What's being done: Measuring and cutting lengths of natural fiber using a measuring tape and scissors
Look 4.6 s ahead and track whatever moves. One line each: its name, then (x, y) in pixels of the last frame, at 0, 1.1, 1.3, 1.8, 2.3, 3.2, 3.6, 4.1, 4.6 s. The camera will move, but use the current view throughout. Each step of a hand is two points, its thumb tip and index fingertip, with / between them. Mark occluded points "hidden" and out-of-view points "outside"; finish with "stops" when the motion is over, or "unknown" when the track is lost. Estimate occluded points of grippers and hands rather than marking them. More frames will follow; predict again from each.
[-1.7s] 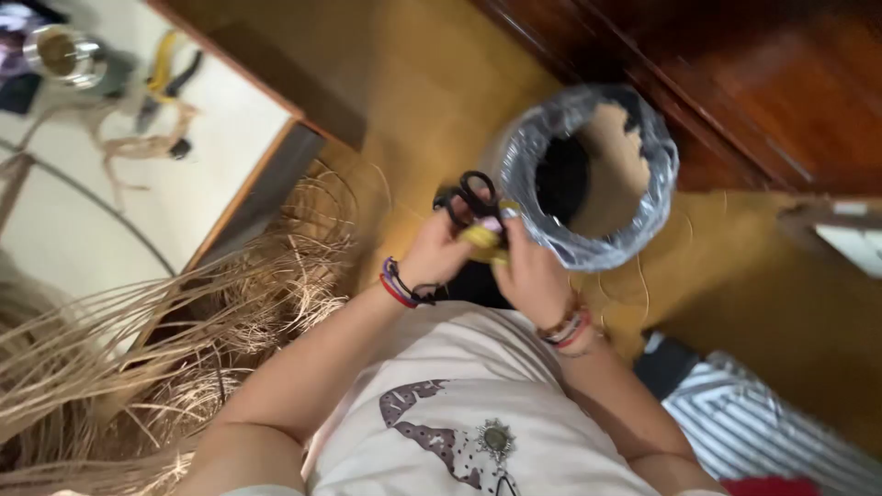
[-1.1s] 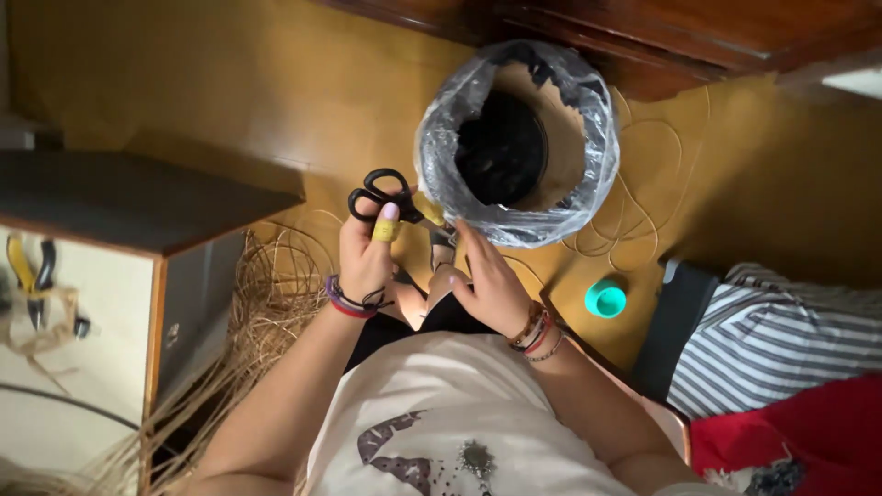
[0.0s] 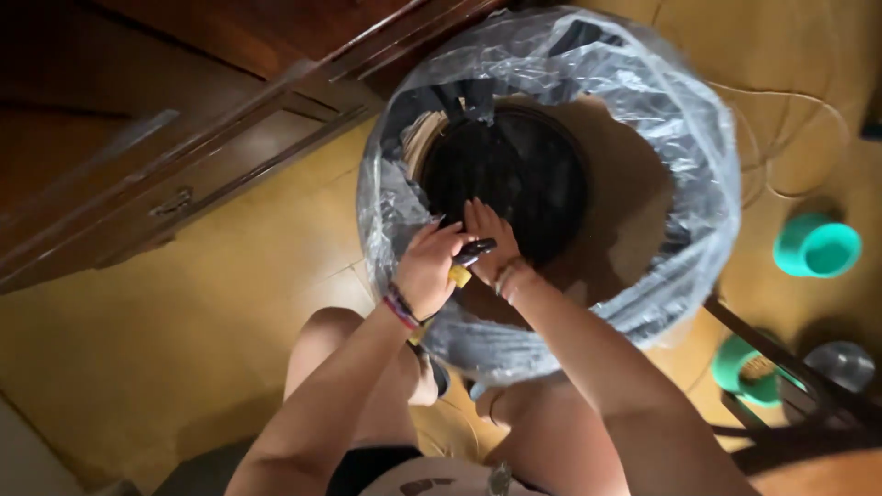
black-handled scissors: (473, 249) (457, 251) (457, 249) (429, 253) outside outside outside outside outside
yellow measuring tape: (456, 278) (439, 291) (440, 295) (418, 289) outside outside outside outside outside
long tan fiber strand: hidden (436, 145) (445, 140) (543, 163) outside outside outside outside outside
left hand: (467, 266)/(473, 236) (457, 256)/(466, 238) (462, 255)/(468, 235) (418, 258)/(434, 269) outside outside outside outside outside
right hand: (463, 244)/(466, 204) (421, 181)/(431, 155) (431, 175)/(434, 149) (566, 217)/(552, 194) outside outside outside outside outside

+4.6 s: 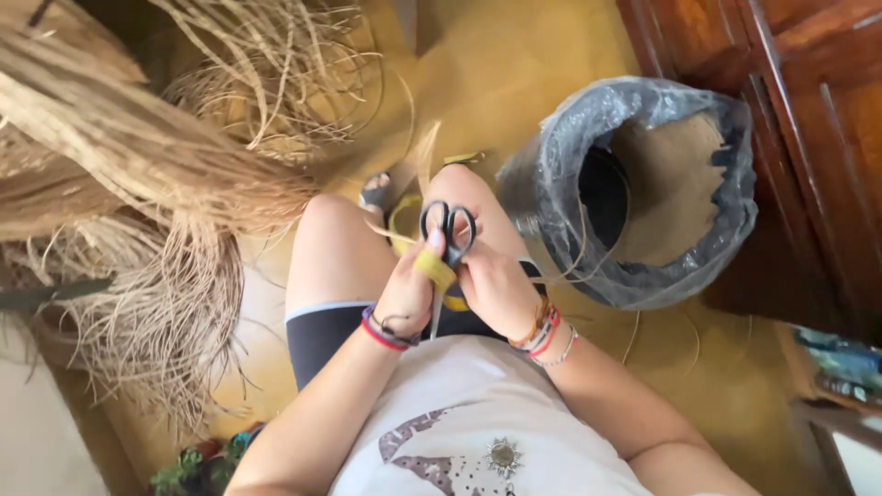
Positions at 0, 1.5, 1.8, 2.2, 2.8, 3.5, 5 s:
black-handled scissors: (445, 255) (567, 273) (457, 146) (564, 218) (423, 115) (539, 248) (433, 150)
yellow measuring tape: (433, 270) (532, 286) (441, 177) (539, 262) (445, 156) (509, 261) (393, 182)
long tan fiber strand: (408, 238) (516, 208) (568, 180) (633, 107) (547, 186) (627, 113) (415, 127)
left hand: (452, 214)/(482, 216) (563, 282)/(572, 261) (461, 153)/(449, 148) (559, 225)/(563, 231) (417, 107)/(449, 122) (555, 233)/(563, 244) (408, 158)/(404, 148)
right hand: (455, 262)/(454, 263) (576, 277)/(573, 271) (675, 259)/(674, 265) (660, 185)/(644, 185) (620, 244)/(612, 249) (610, 150)/(603, 151) (447, 142)/(443, 128)

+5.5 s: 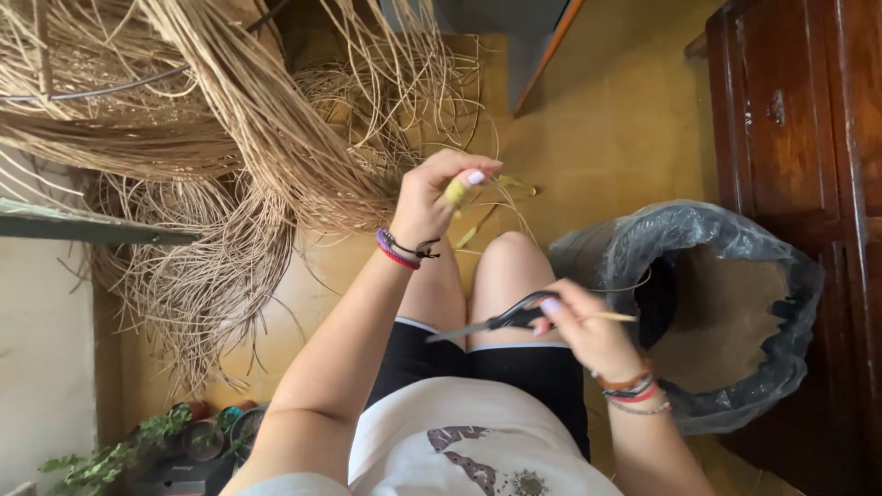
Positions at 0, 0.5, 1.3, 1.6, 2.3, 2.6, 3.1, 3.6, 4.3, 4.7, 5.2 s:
black-handled scissors: (507, 318) (447, 394) (444, 370) stops
yellow measuring tape: (458, 192) (457, 295) (484, 252) (464, 246) (545, 256) (524, 227) (500, 328) (471, 355) (466, 386) (491, 367) (495, 400)
long tan fiber strand: (604, 316) (484, 386) (549, 226) (512, 208) (585, 212) (557, 197) (494, 319) (479, 345) (475, 373) (494, 355) (502, 390)
left hand: (483, 171)/(497, 164) (501, 290)/(504, 272) (487, 239)/(480, 238) (472, 263)/(462, 247) (493, 257)/(497, 256) (482, 248)/(485, 240) (484, 325)/(487, 304) (449, 341)/(454, 329) (462, 366)/(445, 335) (434, 341)/(430, 332) (487, 378)/(483, 347)
right hand: (545, 303)/(529, 300) (483, 374)/(479, 359) (526, 266)/(542, 234) (532, 239)/(519, 255) (611, 241)/(606, 250) (581, 219)/(581, 223) (522, 337)/(529, 361) (513, 359)/(503, 368) (502, 379)/(498, 381) (571, 370)/(558, 366) (535, 393)/(530, 399)

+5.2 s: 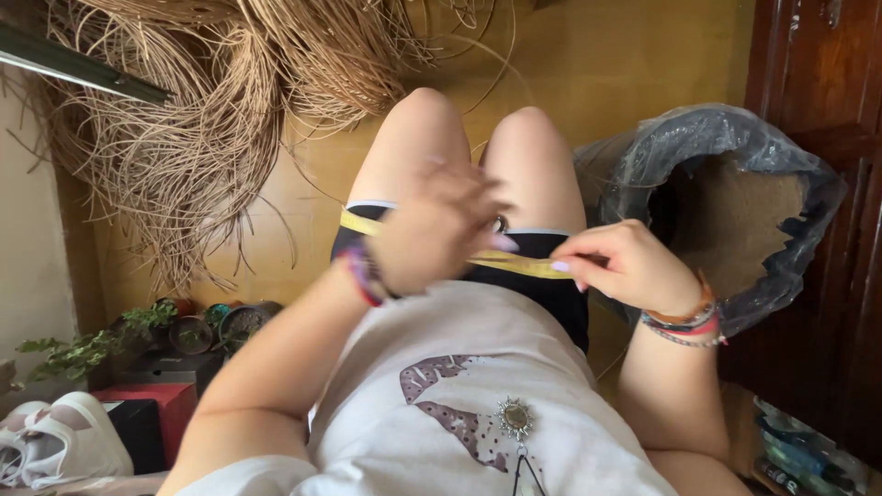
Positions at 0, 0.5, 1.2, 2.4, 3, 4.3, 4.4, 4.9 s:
yellow measuring tape: (518, 265) (543, 243) (412, 236) (537, 257) (498, 260) stops
long tan fiber strand: (524, 260) (543, 240) (538, 243) (599, 268) (572, 243) (515, 172) (514, 171) (540, 166)
left hand: (510, 244)/(507, 212) (467, 225)/(465, 213) (536, 251)/(526, 241) (450, 237)/(445, 237) (567, 249)/(563, 238) (515, 169)/(496, 173) (523, 177)/(495, 196) (503, 144)/(482, 157)
right hand: (561, 263)/(553, 269) (634, 258)/(615, 258) (537, 252)/(531, 259) (606, 271)/(594, 273) (578, 246)/(566, 244) (527, 183)/(512, 183) (523, 188)/(516, 193) (575, 183)/(569, 174)

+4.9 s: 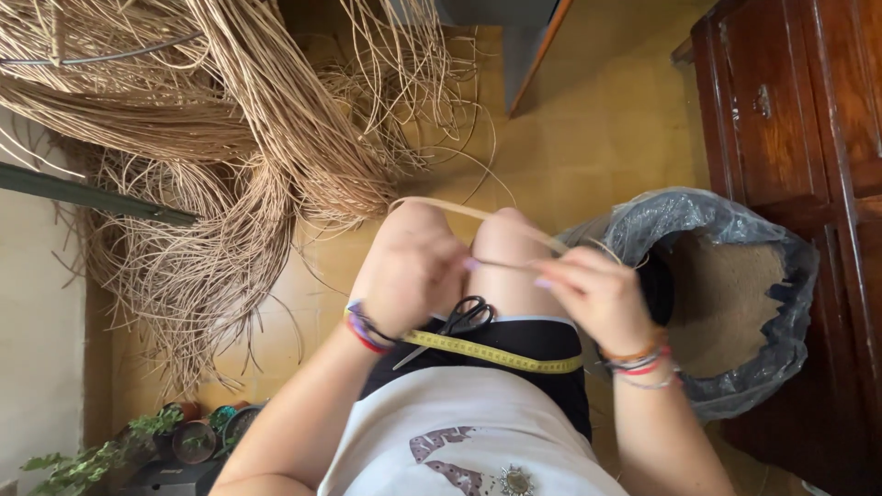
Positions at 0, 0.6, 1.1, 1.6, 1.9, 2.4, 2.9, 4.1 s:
long tan fiber strand: (507, 266) (519, 295) (503, 302) (505, 294) (518, 298) (498, 300) (505, 251) (503, 295)
left hand: (471, 252)/(455, 263) (507, 299)/(509, 289) (511, 339)/(515, 252) (443, 247)/(430, 265) (481, 308)/(471, 309) (467, 329)/(476, 261) (497, 269)/(526, 259) (511, 303)/(502, 228)
right hand: (542, 276)/(535, 270) (531, 294)/(527, 297) (525, 308)/(526, 310) (558, 307)/(559, 305) (565, 303)/(559, 304) (540, 311)/(542, 317) (524, 294)/(518, 304) (524, 301)/(531, 304)

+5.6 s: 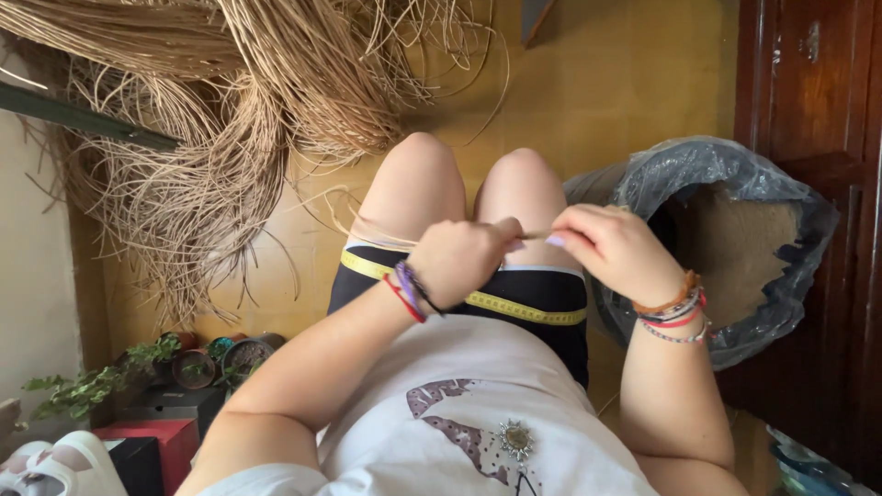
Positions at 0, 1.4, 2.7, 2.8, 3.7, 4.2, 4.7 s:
yellow measuring tape: (485, 302) (473, 289) (521, 261) (526, 269) (505, 245) (493, 257) (471, 216)
long tan fiber strand: (532, 236) (437, 185) (499, 181) (487, 201) (482, 212) (456, 225) (474, 209)
left hand: (514, 244)/(512, 234) (397, 266)/(385, 260) (458, 256)/(457, 250) (504, 277)/(502, 266) (510, 249)/(507, 238) (501, 235)/(505, 246) (340, 155)/(346, 168)
right hand: (553, 237)/(549, 236) (524, 209)/(515, 209) (604, 220)/(590, 219) (561, 225)/(545, 224) (524, 230)/(516, 228) (503, 235)/(489, 231) (616, 260)/(605, 263)

